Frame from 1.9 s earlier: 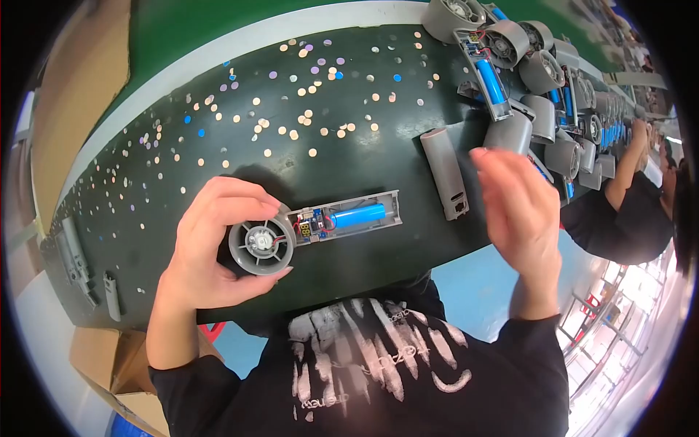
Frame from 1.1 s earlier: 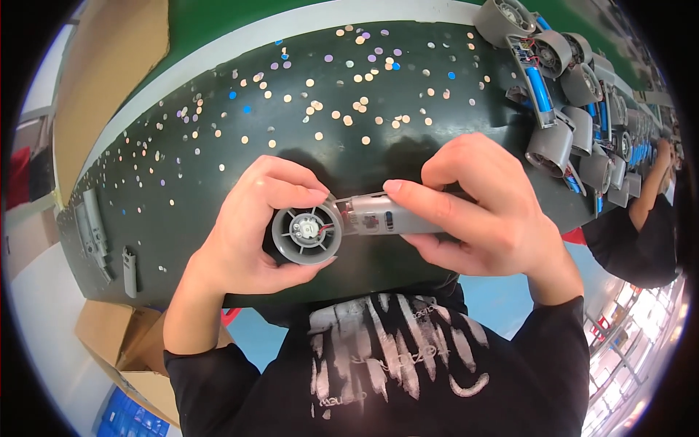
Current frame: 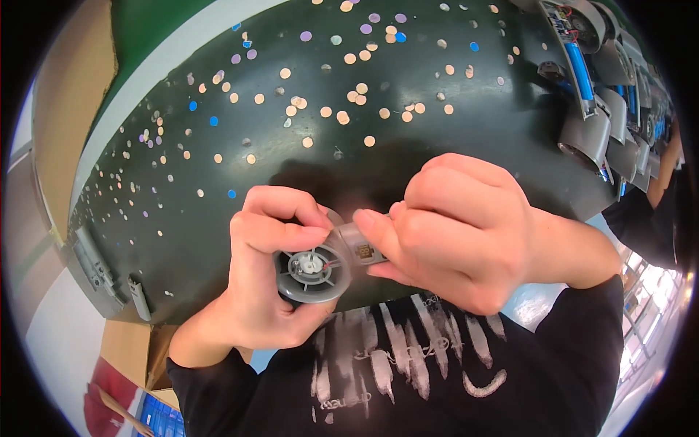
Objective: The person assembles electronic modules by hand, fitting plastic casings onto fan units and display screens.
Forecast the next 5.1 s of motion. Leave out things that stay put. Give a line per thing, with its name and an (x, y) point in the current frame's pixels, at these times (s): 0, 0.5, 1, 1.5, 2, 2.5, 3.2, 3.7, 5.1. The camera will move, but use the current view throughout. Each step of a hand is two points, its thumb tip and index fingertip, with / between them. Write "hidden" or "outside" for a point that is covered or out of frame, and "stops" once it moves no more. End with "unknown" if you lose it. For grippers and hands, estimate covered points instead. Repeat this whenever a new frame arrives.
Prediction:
gray handheld fan body with blue battery: (347, 251) (346, 251) (304, 370) outside (248, 407) (390, 381) hidden hidden hidden
gray plastic handle cover: (369, 245) (358, 239) (363, 300) (367, 353) (300, 259) (323, 355) (99, 26) hidden hidden
left hand: (335, 273)/(320, 232) (336, 272)/(314, 227) (355, 287)/(353, 255) (371, 362)/(356, 339) (320, 326)/(271, 257) (329, 307)/(267, 324) unknown
right hand: (396, 248)/(379, 218) (372, 233)/(370, 216) (360, 299)/(330, 299) (353, 399)/(358, 408) (355, 289)/(339, 259) (407, 398)/outside (410, 207)/(419, 163) (360, 238)/(357, 214) (435, 196)/(444, 145)

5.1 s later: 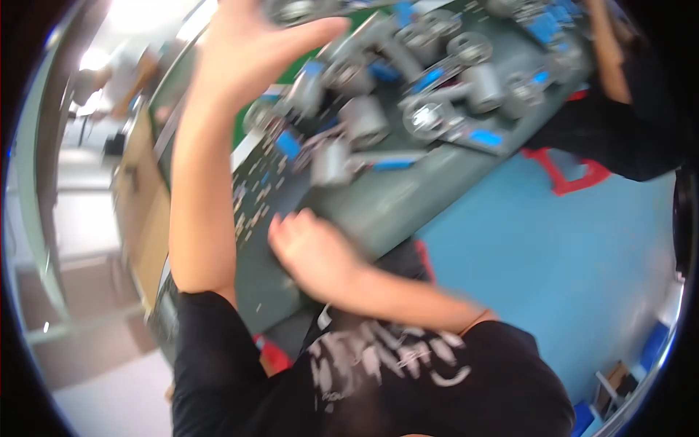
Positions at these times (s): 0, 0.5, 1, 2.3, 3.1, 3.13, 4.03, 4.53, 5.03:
gray handheld fan body with blue battery: (297, 11) (254, 276) (258, 282) (256, 283) (257, 284) (256, 284) (257, 282) (258, 282) (248, 286)
gray plastic handle cover: hidden (286, 254) (286, 248) (321, 265) (308, 263) (307, 262) (299, 269) (297, 279) (303, 284)
left hand: (329, 27)/outside (255, 290)/(231, 280) (262, 296)/(235, 279) (261, 295)/(231, 282) (255, 292)/(230, 283) (254, 291)/(230, 283) (252, 291)/(230, 285) (256, 291)/(232, 285) (260, 294)/(235, 281)
right hand: (298, 251)/(285, 225) (337, 242)/(312, 221) (293, 263)/(261, 242) (295, 279)/(268, 256) (296, 272)/(272, 256) (295, 272)/(271, 257) (297, 274)/(268, 259) (295, 280)/(264, 263) (264, 289)/(244, 270)

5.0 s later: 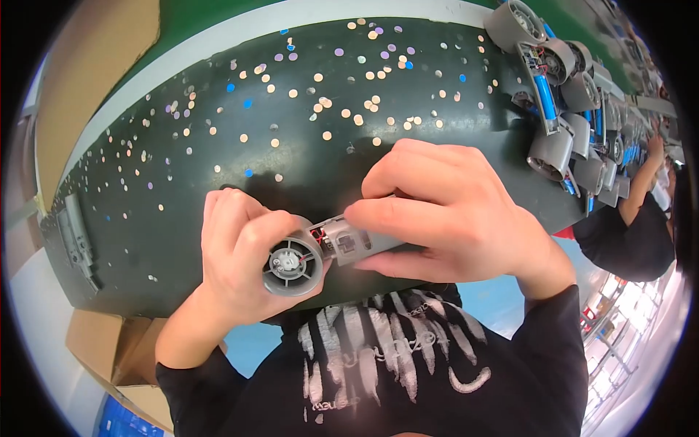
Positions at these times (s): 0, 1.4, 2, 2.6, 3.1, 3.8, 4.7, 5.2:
gray handheld fan body with blue battery: (325, 243) (318, 245) (302, 234) (282, 332) (249, 417) outside outside outside
gray plastic handle cover: (374, 238) (344, 250) (339, 252) (336, 245) (357, 287) (384, 339) (342, 252) (334, 300)
left hand: (311, 247)/(295, 227) (322, 255)/(300, 226) (319, 247)/(299, 228) (331, 261)/(302, 231) (338, 253)/(325, 231) (362, 344)/(351, 319) (323, 361)/(260, 250) (339, 281)/(320, 269)
right hand: (377, 261)/(363, 221) (363, 263)/(345, 223) (357, 262)/(347, 224) (344, 250)/(335, 232) (329, 255)/(320, 247) (379, 357)/(404, 332) (408, 241)/(363, 247) (384, 353)/(413, 169)

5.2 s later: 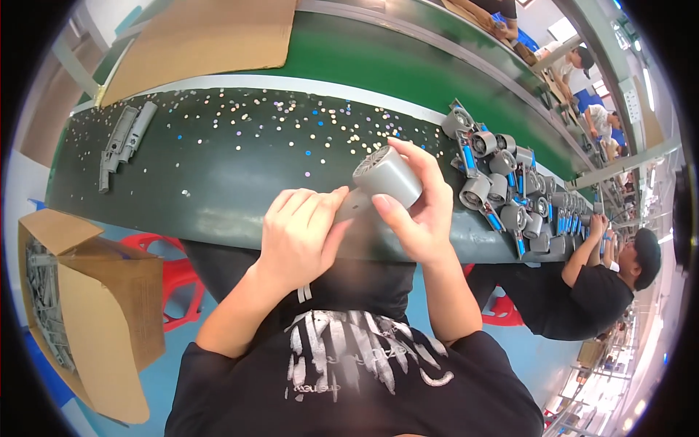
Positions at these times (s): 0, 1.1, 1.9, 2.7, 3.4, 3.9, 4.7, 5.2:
gray handheld fan body with blue battery: (369, 191) outside outside hidden hidden hidden hidden hidden
gray handheld fan body with blue battery: hidden (551, 201) (414, 166) (375, 168) (370, 175) (370, 169) (371, 165) (376, 159)
gray plastic handle cover: hidden hidden hidden (322, 227) (404, 221) (372, 209) (360, 214) (347, 225)
left hand: (344, 223)/(347, 190) (253, 2)/(257, 4) (171, 152)/(151, 132) (300, 236)/(314, 195) (336, 194)/(359, 156) (342, 198)/(364, 160) stops
right hand: (382, 207)/(400, 139) (555, 219)/(562, 212) (423, 184)/(429, 164) (348, 238)/(352, 204) (406, 230)/(414, 193) (393, 205)/(392, 167) (384, 204)/(386, 168) (375, 199)/(380, 166)

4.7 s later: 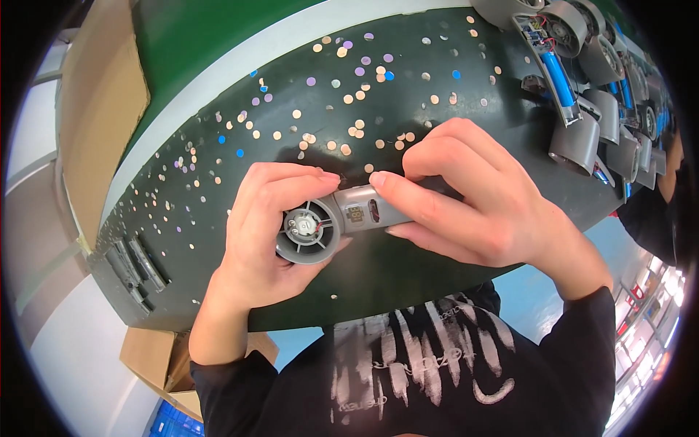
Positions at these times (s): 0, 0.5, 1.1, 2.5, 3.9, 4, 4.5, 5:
gray handheld fan body with blue battery: (343, 216) (342, 213) (339, 195) (317, 376) (105, 46) (108, 20) stops
gray plastic handle cover: (388, 205) (375, 225) (367, 249) (376, 165) hidden hidden (91, 45) (91, 45)
gray handheld fan body with blue battery: hidden hidden hidden hidden hidden hidden (341, 199) (298, 261)
gray plastic handle cover: (147, 264) (147, 264) (147, 264) (147, 264) hidden hidden (159, 257) (446, 338)
left hand: (339, 230)/(333, 182) (342, 241)/(326, 195) (338, 243)/(325, 201) (314, 389)/(244, 291) (116, 57)/(117, 53) (132, 86)/(126, 80) (185, 256)/(167, 250) (422, 328)/(402, 331)
right hand: (407, 227)/(382, 181) (387, 235)/(369, 182) (384, 235)/(374, 190) (384, 312)/(376, 295) (634, 92)/(636, 78) unknown

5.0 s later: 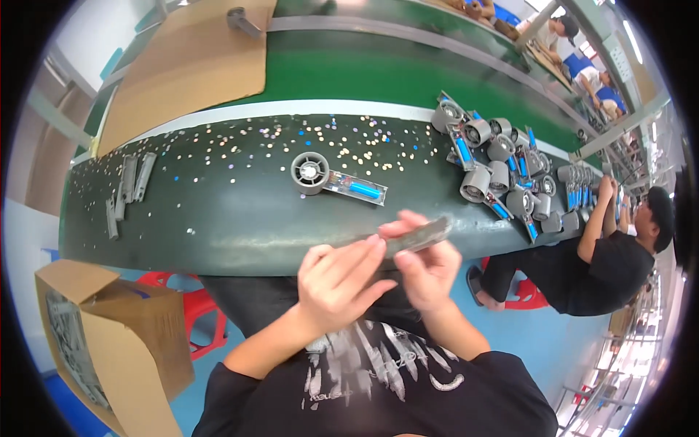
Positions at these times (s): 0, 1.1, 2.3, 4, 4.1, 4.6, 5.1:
gray handheld fan body with blue battery: (337, 182) (345, 187) (345, 191) (332, 184) (332, 185) (331, 183) (324, 233)
gray plastic handle cover: (408, 238) (392, 203) (384, 202) (346, 186) (343, 189) (343, 188) (346, 235)
left hand: (385, 278)/(381, 241) (323, 208)/(347, 196) (325, 202)/(350, 195) (319, 181)/(312, 162) (316, 178)/(319, 167) (319, 173)/(322, 153) (335, 250)/(328, 225)
right hand: (397, 256)/(401, 209) (387, 214)/(371, 186) (391, 216)/(377, 190) (348, 214)/(339, 180) (348, 214)/(339, 184) (343, 211)/(337, 184) (339, 254)/(336, 209)

